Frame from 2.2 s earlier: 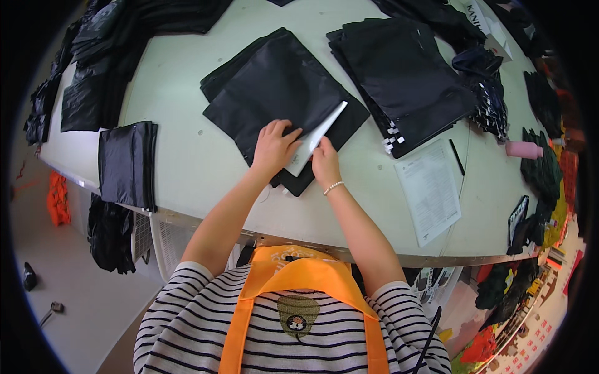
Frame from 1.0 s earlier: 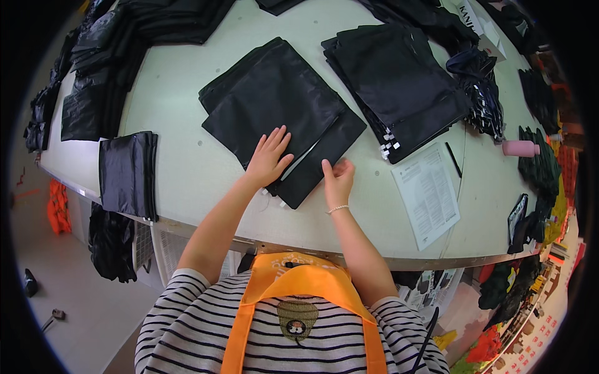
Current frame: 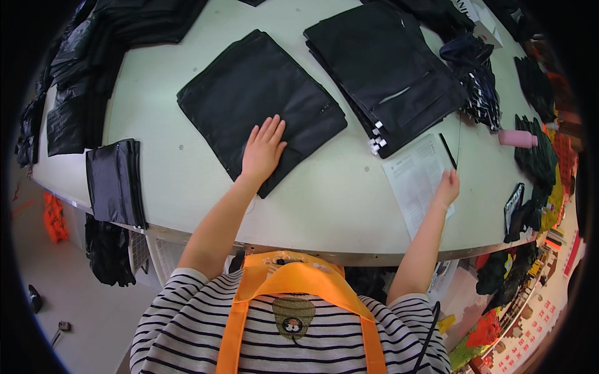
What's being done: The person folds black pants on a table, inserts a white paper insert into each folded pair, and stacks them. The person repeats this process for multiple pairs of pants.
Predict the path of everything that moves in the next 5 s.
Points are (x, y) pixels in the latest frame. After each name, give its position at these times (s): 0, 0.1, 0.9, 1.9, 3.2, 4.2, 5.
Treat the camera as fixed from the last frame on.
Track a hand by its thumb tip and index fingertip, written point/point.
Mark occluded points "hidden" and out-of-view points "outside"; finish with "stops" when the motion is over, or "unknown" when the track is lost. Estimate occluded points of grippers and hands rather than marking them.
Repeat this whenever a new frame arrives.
black zippered fabric piece: (260, 105) (260, 105) (253, 121) (256, 125) (371, 61) (384, 66) (384, 66)
black zippered fabric piece: hidden hidden hidden hidden (260, 121) (260, 121) (237, 139)
laminated white printed sheet: (417, 183) (416, 181) (425, 207) (295, 157) hidden hidden hidden
laminated white printed sheet: hidden hidden hidden (424, 184) (424, 184) (425, 190) (318, 173)
left hand: (280, 143)/(278, 122) (277, 140)/(276, 122) (268, 145)/(269, 137) (283, 156)/(290, 145) (261, 146)/(244, 119) (275, 164)/(273, 147) (263, 149)/(263, 143)
right hand: (439, 167)/(445, 165) (432, 202)/(445, 203) (449, 240)/(445, 233) (305, 163)/(301, 151) (415, 95)/(414, 101) (437, 221)/(437, 229) (362, 198)/(357, 190)

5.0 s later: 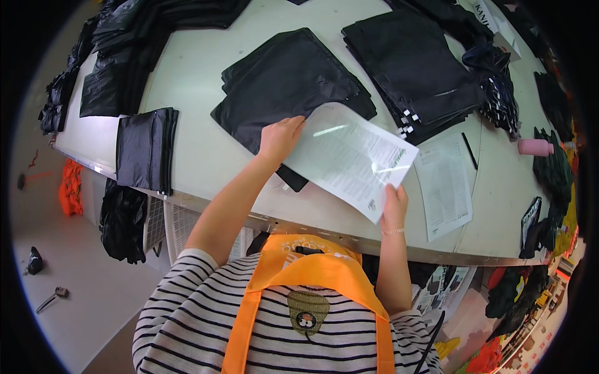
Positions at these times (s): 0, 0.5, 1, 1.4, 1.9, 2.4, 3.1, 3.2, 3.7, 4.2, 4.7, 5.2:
black zippered fabric piece: (283, 108) (297, 98) (302, 116) (296, 109) (291, 112) (297, 109) (307, 114) (305, 113) (427, 71) (426, 64) stops
black zippered fabric piece: hidden hidden hidden hidden hidden hidden hidden hidden (299, 93) (298, 96) (302, 108) (300, 120)
laminated white printed sheet: (350, 159) (343, 157) (340, 147) (333, 139) (339, 133) hidden hidden hidden hidden hidden hidden hidden
laminated white printed sheet: (445, 187) (445, 187) (445, 187) (445, 187) (445, 187) (445, 187) (445, 187) (445, 187) (445, 187) (441, 189) (439, 208) (347, 157)
left hand: (303, 126)/(303, 121) (311, 127)/(311, 122) (325, 142)/(326, 136) (316, 139)/(324, 127) (313, 145)/(337, 135) (315, 147)/(335, 119) (308, 130)/(307, 110) (306, 129)/(303, 108) (316, 131)/(310, 108) (306, 116)/(304, 107) (309, 128)/(310, 121) (326, 150)/(328, 142)
right hand: (390, 188)/(386, 180) (385, 170)/(379, 164) (338, 150)/(335, 146) (336, 144)/(330, 134) (359, 152)/(360, 146) (341, 138)/(343, 146) (354, 137)/(357, 142) (351, 139)/(357, 142) (464, 112)/(463, 115) (445, 226)/(446, 233) (464, 240)/(460, 235) (348, 163)/(346, 160)

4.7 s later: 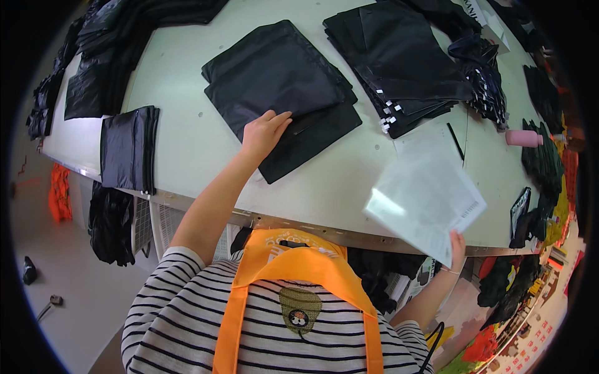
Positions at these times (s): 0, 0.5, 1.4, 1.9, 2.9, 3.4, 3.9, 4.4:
black zippered fabric piece: (281, 101) (280, 113) (275, 104) (278, 109) (403, 49) (404, 55) stops
black zippered fabric piece: hidden hidden hidden hidden (282, 82) (282, 82) (282, 104) (275, 104)
laminated white printed sheet: (426, 198) (329, 149) (320, 130) (322, 124) (417, 78) hidden hidden hidden
laminated white printed sheet: hidden (422, 163) (422, 163) (422, 163) (422, 163) (426, 175) (436, 185) (379, 194)
left hand: (289, 121)/(289, 114) (307, 143)/(308, 134) (290, 143)/(312, 133) (301, 151)/(314, 131) (296, 126)/(293, 102) (301, 147)/(291, 120) (288, 135)/(286, 123) (289, 126)/(288, 119)
right hand: (452, 230)/(448, 225) (330, 155)/(329, 153) (334, 150)/(337, 150) (301, 160)/(297, 155) (441, 89)/(443, 90) (429, 211)/(439, 217) (446, 214)/(444, 226) (428, 215)/(422, 211)

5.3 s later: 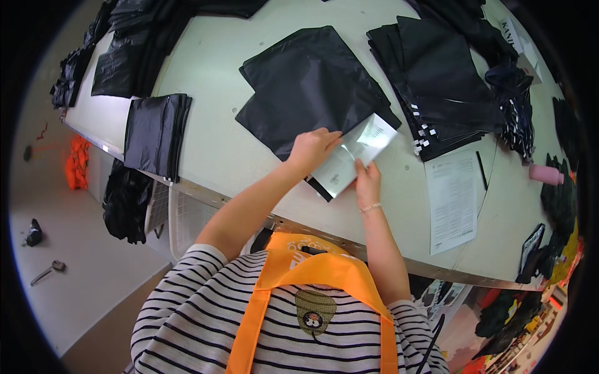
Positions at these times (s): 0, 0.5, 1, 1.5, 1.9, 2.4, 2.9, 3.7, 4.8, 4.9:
black zippered fabric piece: (311, 112) (317, 113) (316, 113) (317, 114) (333, 111) (448, 81) stops
black zippered fabric piece: hidden hidden hidden hidden hidden (316, 92) (316, 92) (314, 115) (306, 119) (307, 118)
laminated white printed sheet: (354, 154) (352, 146) (350, 141) (356, 135) hidden hidden hidden hidden hidden hidden
laminated white printed sheet: (453, 201) (453, 201) (453, 201) (453, 201) (453, 201) (453, 201) (452, 203) (370, 205) (346, 137) (348, 137)
left hand: (339, 142)/(339, 134) (339, 141)/(339, 135) (328, 146)/(353, 129) (329, 147)/(350, 139) (350, 149)/(359, 121) (324, 130)/(325, 109) (326, 160)/(326, 139) (318, 138)/(316, 136) (325, 151)/(347, 137) (328, 152)/(347, 138)
right hand: (357, 158)/(353, 157) (345, 147)/(342, 144) (357, 154)/(352, 141) (375, 155)/(382, 136) (362, 139)/(367, 140) (482, 133)/(476, 135) (448, 239)/(450, 247) (416, 225)/(412, 220) (353, 154)/(350, 145) (358, 155)/(355, 151)

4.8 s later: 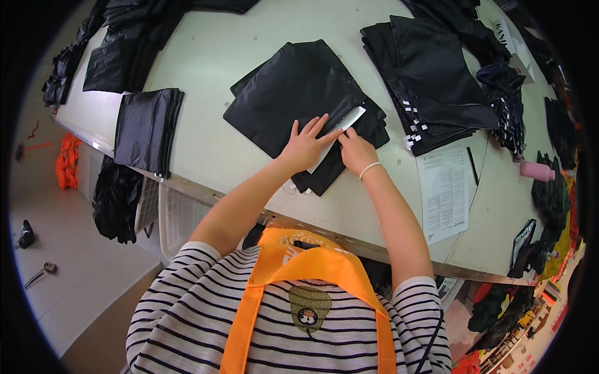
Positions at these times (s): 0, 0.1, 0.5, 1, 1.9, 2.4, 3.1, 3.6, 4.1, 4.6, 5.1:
black zippered fabric piece: (298, 114) (298, 113) (299, 115) (300, 114) (308, 119) (401, 63) (432, 88) stops
laminated white printed sheet: (339, 131) (341, 131) (347, 135) (343, 136) (343, 137) (427, 97) (453, 115) stops
laminated white printed sheet: (445, 194) (445, 194) (445, 194) (445, 194) (445, 194) (445, 194) (440, 197) (450, 205) (394, 207) (353, 159) (344, 138)
left hand: (316, 145)/(339, 131) (319, 146)/(339, 133) (329, 153)/(342, 138) (319, 150)/(339, 123) (327, 136)/(339, 119) (361, 108)/(360, 69) (323, 145)/(327, 127) (314, 143)/(313, 133) (314, 127)/(312, 125) (323, 131)/(320, 128) (330, 138)/(329, 134)
right hand: (345, 148)/(341, 139) (350, 149)/(346, 145) (351, 150)/(355, 151) (330, 160)/(354, 140) (351, 153)/(362, 154) (448, 103)/(449, 100) (437, 232)/(443, 239) (453, 235)/(448, 241) (435, 238)/(433, 230) (372, 176)/(369, 170) (339, 140)/(340, 137)

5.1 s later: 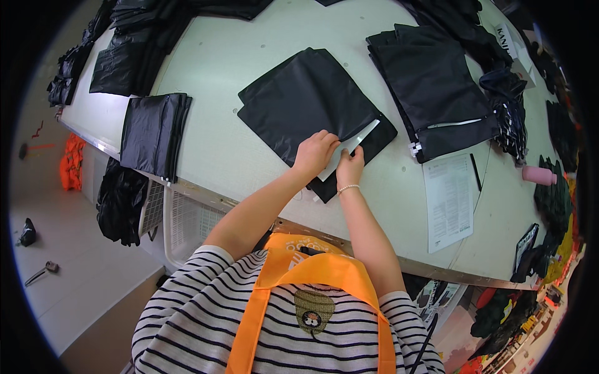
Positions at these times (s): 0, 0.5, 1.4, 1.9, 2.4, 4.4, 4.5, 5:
black zippered fabric piece: (314, 120) (310, 119) (321, 122) (439, 87) (438, 96) stops
black zippered fabric piece: hidden hidden hidden (318, 110) (318, 110) (299, 145) stops
laminated white printed sheet: (350, 146) (346, 144) (418, 123) (454, 115) hidden hidden hidden hidden
laminated white printed sheet: (449, 202) (449, 202) (449, 202) (449, 202) (444, 202) (354, 181) (351, 179) (341, 168)
left hand: (337, 146)/(335, 142) (331, 150)/(349, 141) (336, 149)/(338, 131) (336, 149)/(335, 120) (320, 176)/(324, 155) (330, 172)/(329, 168) (331, 172)/(330, 169) (330, 173)/(342, 155)
right hand: (345, 148)/(346, 145) (359, 157)/(354, 152) (356, 152)/(366, 144) (465, 117)/(471, 120) (442, 237)/(450, 245) (366, 188)/(365, 187) (361, 184)/(360, 184) (345, 175)/(343, 168)

